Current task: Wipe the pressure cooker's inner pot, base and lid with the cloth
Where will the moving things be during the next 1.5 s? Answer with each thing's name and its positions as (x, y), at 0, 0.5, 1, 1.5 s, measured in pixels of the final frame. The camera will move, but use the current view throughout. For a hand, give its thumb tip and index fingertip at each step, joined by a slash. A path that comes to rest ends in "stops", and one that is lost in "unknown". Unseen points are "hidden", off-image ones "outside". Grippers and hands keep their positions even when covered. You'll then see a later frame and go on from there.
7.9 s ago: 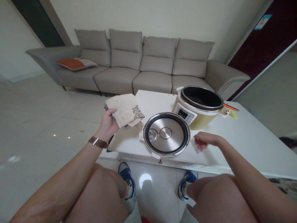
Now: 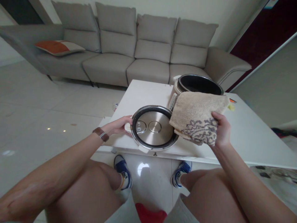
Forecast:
beige patterned cloth: hidden (155, 117) (152, 123) (157, 118)
left hand: (132, 126)/(139, 120) (135, 122)/(138, 119) (137, 121)/(138, 119) (137, 117)/(137, 117)

